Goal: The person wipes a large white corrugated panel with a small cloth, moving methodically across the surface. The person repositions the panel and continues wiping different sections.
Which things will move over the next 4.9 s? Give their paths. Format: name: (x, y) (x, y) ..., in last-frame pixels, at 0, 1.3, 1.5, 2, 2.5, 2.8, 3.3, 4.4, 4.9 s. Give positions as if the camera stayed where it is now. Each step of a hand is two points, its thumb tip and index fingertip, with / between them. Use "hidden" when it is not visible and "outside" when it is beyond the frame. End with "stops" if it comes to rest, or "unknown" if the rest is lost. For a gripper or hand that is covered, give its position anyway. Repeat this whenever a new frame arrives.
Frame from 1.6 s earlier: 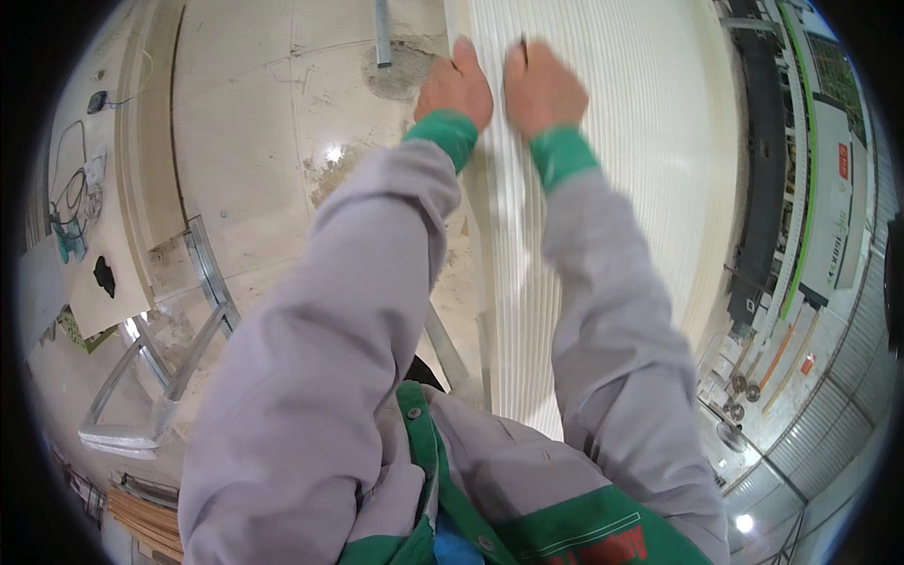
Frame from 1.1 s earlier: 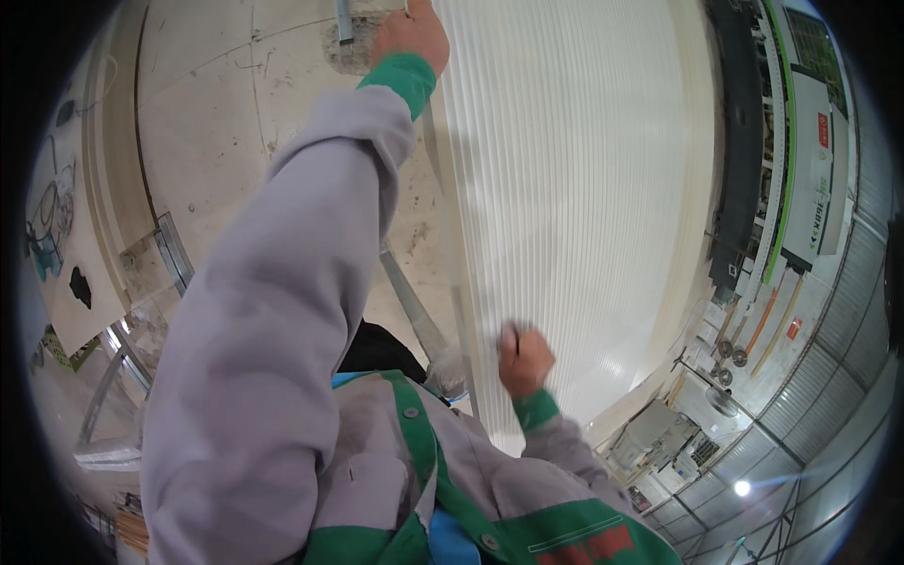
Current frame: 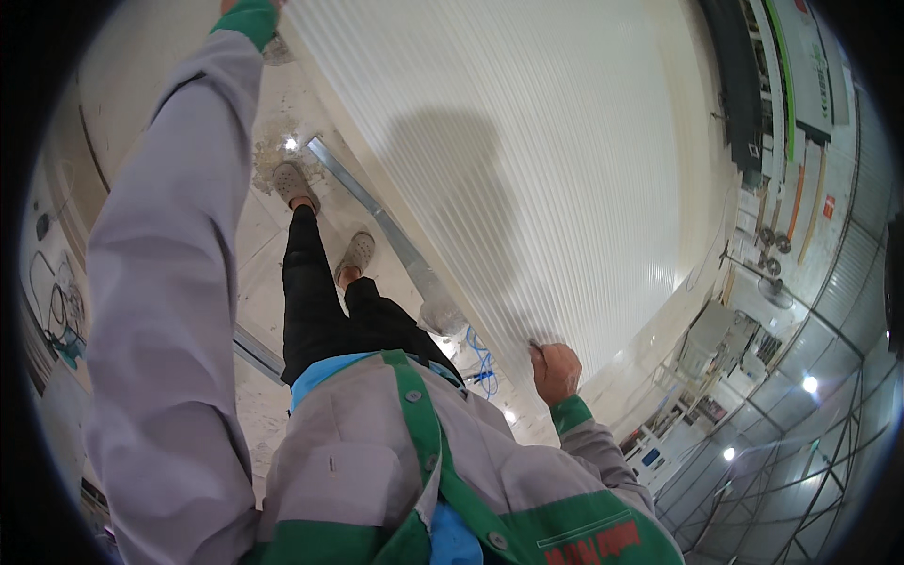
small folded dark cloth: (537, 346) outside (471, 168) outside (500, 249) (540, 332) (478, 184) (511, 251) (502, 229)
right hand: (530, 349)/(540, 357) outside (459, 171)/(474, 187) (367, 7)/(384, 15) (490, 249)/(506, 262) (533, 333)/(543, 344) (467, 180)/(484, 195) (495, 235)/(505, 248) unknown

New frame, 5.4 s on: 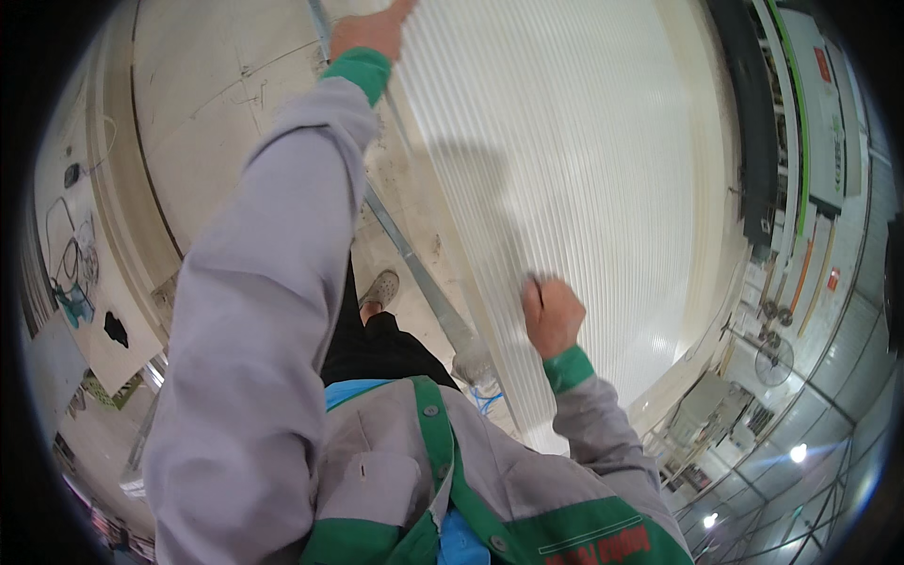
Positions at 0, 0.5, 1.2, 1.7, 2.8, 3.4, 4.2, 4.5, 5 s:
small folded dark cloth: (535, 284) (550, 380) (528, 227) hidden outside (546, 335) (536, 269) (533, 255) (529, 231)
large white corrugated panel: (579, 191) (579, 191) (579, 191) (579, 191) (604, 65) (572, 181) stops
left hand: outside/(360, 19) outside/(379, 16) (404, 9)/(366, 27) (411, 6)/(382, 35) (395, 5)/(376, 42) outside outside outside outside
right hand: (526, 283)/(537, 296) (544, 382)/(553, 393) (517, 224)/(529, 237) outside outside (542, 338)/(549, 346) (529, 271)/(540, 281) outside (524, 227)/(531, 234)

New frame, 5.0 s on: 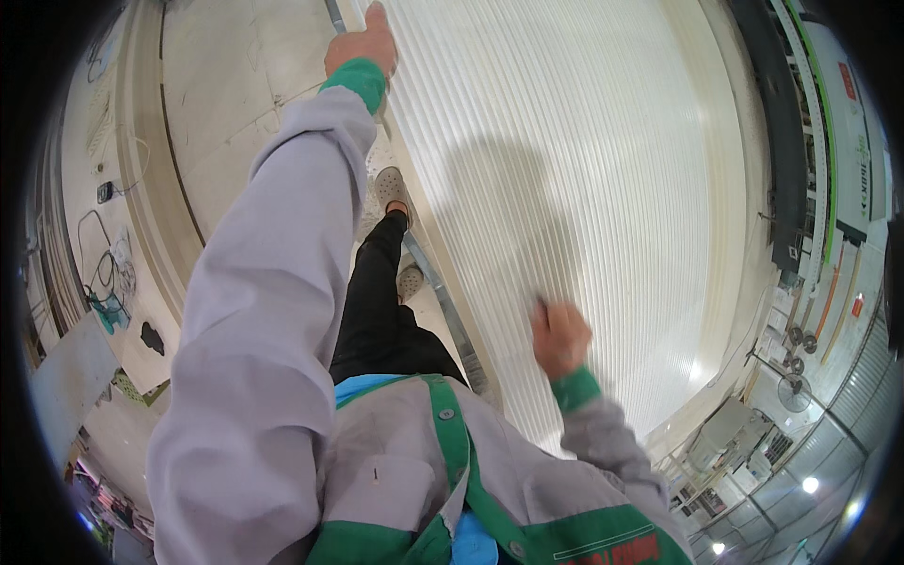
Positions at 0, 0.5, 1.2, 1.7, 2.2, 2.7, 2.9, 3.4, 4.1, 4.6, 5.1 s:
small folded dark cloth: (542, 305) (455, 23) (554, 359) (563, 400) (492, 116) (470, 56) (550, 316) (448, 2) (563, 383) (568, 360) (547, 264)
left hand: (380, 7)/(364, 51) (383, 9)/(356, 49) (417, 5)/(389, 42) (396, 2)/(372, 19) (407, 17)/(371, 53) (410, 16)/(372, 52) (407, 16)/(371, 54) (411, 15)/(375, 55) (409, 2)/(386, 33) (408, 4)/(375, 31) (397, 6)/(353, 45)
right hand: (538, 301)/(544, 307) (451, 31)/(464, 39) (552, 360)/(559, 367) (562, 404)/(566, 408) (487, 121)/(501, 133) (469, 70)/(479, 79) (542, 315)/(549, 317) (451, 15)/(461, 24) (559, 386)/(566, 391) (563, 362)/(570, 371) outside

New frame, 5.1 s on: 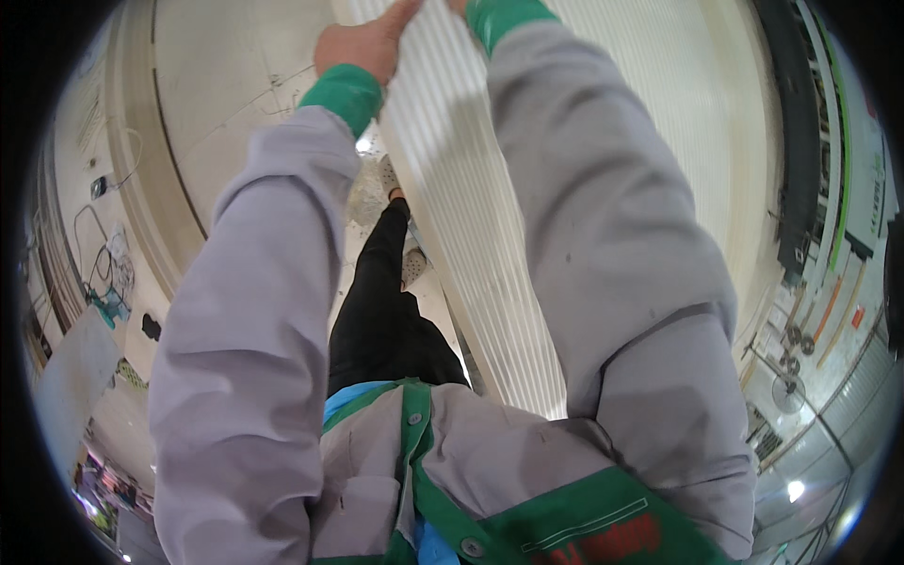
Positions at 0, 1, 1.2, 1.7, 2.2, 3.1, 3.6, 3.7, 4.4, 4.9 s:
small folded dark cloth: (557, 288) (475, 12) outside (568, 404) (570, 334) (568, 356) (523, 116) (501, 36) (577, 393) (535, 109)
left hand: outside/(347, 35) (415, 16)/(355, 54) (416, 7)/(364, 45) outside/(382, 29) outside/(380, 36) (411, 0)/(376, 50) (404, 2)/(369, 46) (403, 6)/(368, 39) outside/(364, 16) (413, 2)/(372, 39)
right hand: outside (479, 40)/(491, 50) (472, 6)/(484, 15) (564, 407)/(569, 413) (567, 334)/(574, 344) (563, 354)/(570, 365) (517, 121)/(528, 136) (498, 43)/(510, 58) (573, 395)/(578, 402) (529, 112)/(540, 130)

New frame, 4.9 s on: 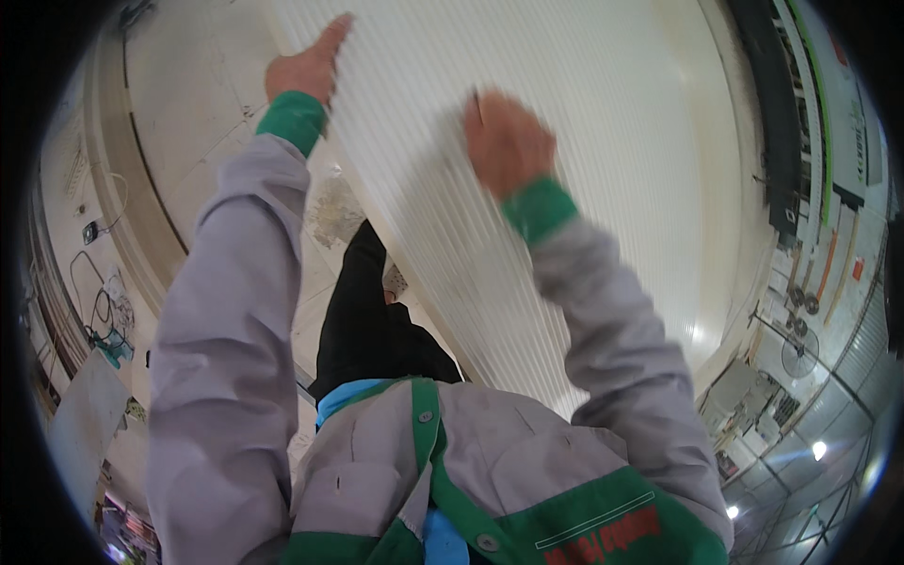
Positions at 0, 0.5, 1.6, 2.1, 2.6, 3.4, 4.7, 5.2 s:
small folded dark cloth: (476, 102) (457, 58) (534, 252) (575, 366) (575, 364) (573, 362) (581, 374) (557, 280)
left hand: (349, 21)/(321, 62) (353, 20)/(324, 62) (347, 12)/(325, 54) (344, 10)/(320, 38) (349, 25)/(322, 56) (346, 23)/(321, 61) (337, 13)/(327, 33) (344, 32)/(323, 67)
right hand: (470, 105)/(485, 120) (453, 67)/(466, 78) (530, 254)/(540, 265) (571, 364)/(579, 374) (436, 1)/(443, 9) (568, 360)/(573, 367) (578, 378)/(584, 384) outside/(447, 5)

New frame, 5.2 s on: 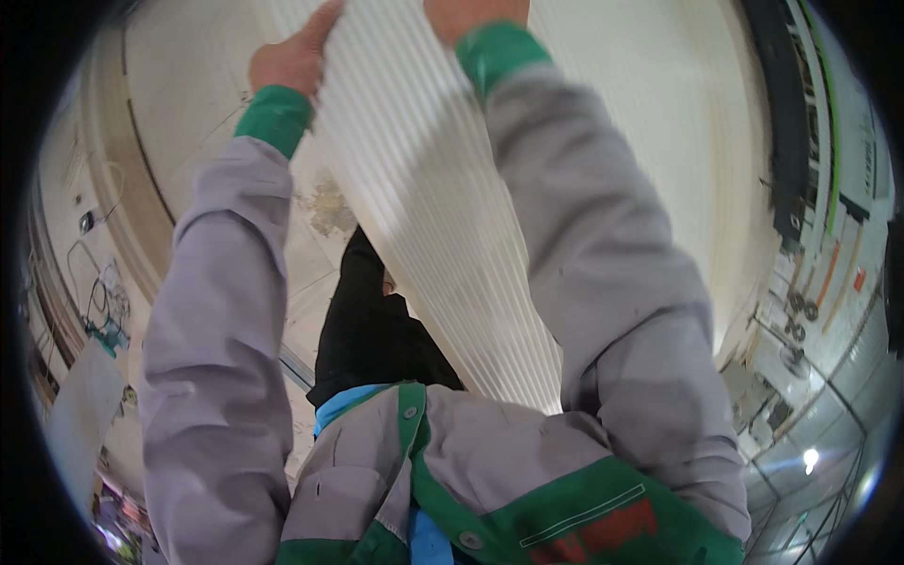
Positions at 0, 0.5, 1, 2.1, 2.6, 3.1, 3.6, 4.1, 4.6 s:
small folded dark cloth: (558, 285) (506, 121) (578, 393) outside (578, 351) (578, 361) (579, 371) (582, 340) hidden
left hand: (337, 17)/(316, 54) (338, 3)/(314, 47) outside/(306, 37) (336, 9)/(305, 53) (331, 4)/(304, 49) (329, 0)/(314, 52) (303, 0)/(293, 7) outside/(303, 7) (342, 4)/(317, 60)
right hand: outside (498, 127)/(515, 143) (577, 397)/(583, 404) outside/(464, 0) (574, 347)/(580, 359) outside (574, 373)/(584, 384) (577, 342)/(588, 355) outside

